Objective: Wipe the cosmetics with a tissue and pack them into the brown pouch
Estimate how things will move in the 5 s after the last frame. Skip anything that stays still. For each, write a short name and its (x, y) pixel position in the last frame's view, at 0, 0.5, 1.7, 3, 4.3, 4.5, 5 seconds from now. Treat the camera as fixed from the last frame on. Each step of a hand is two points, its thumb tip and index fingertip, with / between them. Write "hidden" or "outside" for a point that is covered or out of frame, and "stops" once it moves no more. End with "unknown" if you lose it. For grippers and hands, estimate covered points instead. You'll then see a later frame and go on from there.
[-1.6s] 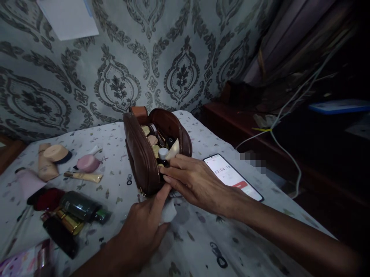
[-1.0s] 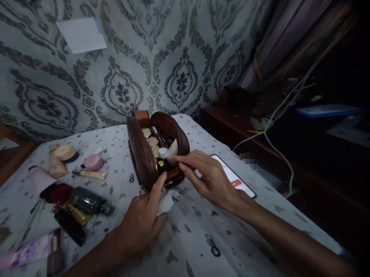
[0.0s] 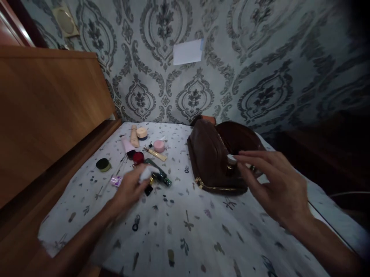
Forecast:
white tissue: (146, 174) (122, 162) (145, 178) (148, 178) (148, 185) (149, 187) (149, 188)
shiny gold cosmetic tube: (152, 181) (152, 181) (152, 181) (164, 183) (168, 181) stops
dark green bottle: (158, 173) (155, 171) (153, 169) stops
left hand: (148, 177)/(153, 172) (126, 165)/(125, 167) (141, 182)/(150, 178) (157, 169)/(153, 180) (158, 182)/(160, 172) (158, 180)/(158, 181) (157, 178)/(154, 184)
right hand: (237, 165)/(230, 160) (165, 188)/(159, 174) (162, 183)/(158, 171) (170, 191)/(172, 184) (173, 187)/(173, 181) (171, 191)/(172, 183) (171, 191)/(172, 183)

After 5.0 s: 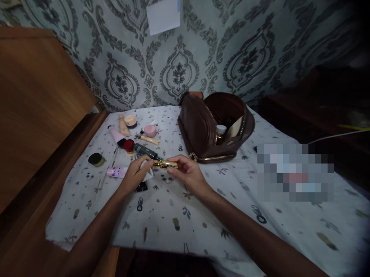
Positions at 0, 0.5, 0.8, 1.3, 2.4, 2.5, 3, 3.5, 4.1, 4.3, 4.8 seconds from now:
white tissue: (147, 171) (147, 173) (146, 171) (154, 177) (153, 182) (152, 183) (154, 174) (150, 177) stops
shiny gold cosmetic tube: (165, 164) (163, 167) (163, 166) (163, 173) (163, 186) (162, 187) (166, 173) (160, 183) (165, 173) (167, 173) (163, 175)
left hand: (153, 160)/(151, 167) (155, 164)/(155, 165) (152, 161)/(153, 162) (158, 166)/(156, 175) (151, 172)/(154, 175) (149, 171)/(153, 174) (156, 159)/(157, 167) (148, 159)/(152, 167) (153, 165)/(156, 163) stops
right hand: (168, 169)/(168, 162) (168, 164)/(168, 170) (165, 168)/(165, 170) (161, 174)/(165, 180) (160, 174)/(163, 194) (159, 174)/(162, 195) (164, 174)/(172, 187) (163, 180)/(157, 193) (163, 178)/(167, 180) (165, 178)/(168, 177) (166, 172)/(161, 184)

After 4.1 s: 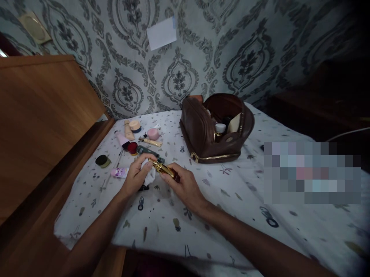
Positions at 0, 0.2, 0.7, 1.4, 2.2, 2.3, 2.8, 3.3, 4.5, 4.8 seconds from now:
white tissue: (149, 173) (150, 174) (150, 172) (161, 180) (156, 179) (157, 179) (163, 177) (156, 174) (158, 177) (167, 176)
shiny gold cosmetic tube: (164, 169) (166, 170) (161, 171) (162, 164) (162, 174) (163, 173) (169, 169) (164, 167) (165, 170) (188, 161)
left hand: (152, 161)/(155, 160) (153, 161)/(156, 161) (151, 159)/(155, 158) (166, 171)/(165, 171) (159, 164)/(159, 176) (158, 164)/(158, 176) (169, 180)/(168, 169) (168, 176)/(164, 172) (167, 178)/(167, 174) (181, 177)/(180, 170)
right hand: (162, 174)/(165, 176) (163, 174)/(166, 173) (163, 166)/(160, 180) (166, 162)/(166, 159) (163, 166)/(166, 171) (163, 166)/(167, 171) (170, 158)/(176, 166) (168, 161)/(166, 160) (166, 162)/(167, 165) (199, 150)/(197, 157)

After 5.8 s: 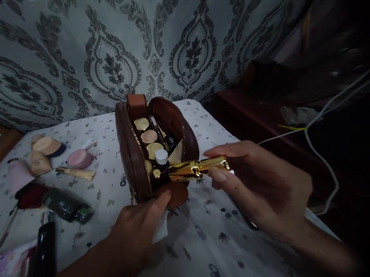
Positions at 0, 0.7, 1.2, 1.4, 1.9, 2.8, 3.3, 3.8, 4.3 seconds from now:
white tissue: (161, 226) (157, 231) (156, 232) (155, 231) (149, 226) outside outside outside (72, 224)
shiny gold cosmetic tube: (195, 168) (161, 172) (161, 172) (163, 172) (169, 170) (164, 183) hidden hidden hidden
left hand: (168, 227)/(170, 186) (168, 234)/(168, 188) (162, 229)/(165, 188) (162, 228)/(166, 187) (125, 220)/(153, 184) outside/(109, 245) outside outside/(27, 276) (73, 227)/(70, 216)
right hand: (206, 166)/(203, 157) (164, 171)/(163, 175) (173, 178)/(168, 180) (175, 178)/(169, 180) (179, 176)/(178, 187) (150, 259)/(167, 276) (86, 263)/(96, 267) (75, 229)/(68, 212) (86, 220)/(77, 210)

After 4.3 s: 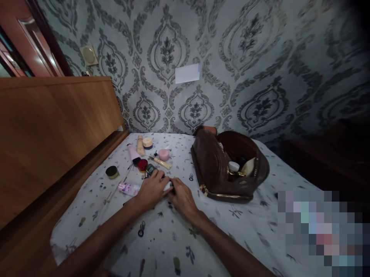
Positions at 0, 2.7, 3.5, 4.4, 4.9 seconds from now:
white tissue: (168, 185) (117, 158) hidden (150, 183) (160, 201)
white and purple printed tube: (129, 189) (129, 189) (125, 190) (155, 194) (167, 207)
pale pink tube: (134, 153) (123, 150) hidden (132, 172) (132, 172)
left hand: (170, 187)/(167, 181) (126, 149)/(126, 152) unknown
right hand: (170, 190)/(166, 182) (170, 190)/(168, 181) (131, 195)/(128, 189) (148, 202)/(149, 191) (162, 219)/(164, 198)

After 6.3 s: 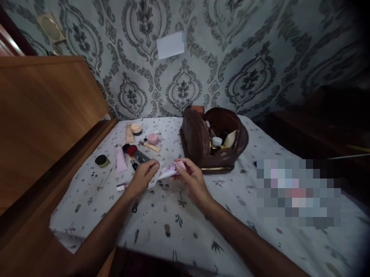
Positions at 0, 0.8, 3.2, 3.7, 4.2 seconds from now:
white tissue: (154, 178) (160, 175) (152, 159) (167, 150) (184, 140)
white and purple printed tube: (170, 171) (171, 170) (165, 172) (173, 167) (212, 160)
left hand: (160, 163)/(157, 172) (167, 176)/(161, 178) (159, 157)/(156, 169) unknown
right hand: (176, 164)/(175, 160) (178, 161)/(182, 170) (164, 187)/(166, 179) (170, 182)/(173, 178) (215, 170)/(209, 170)

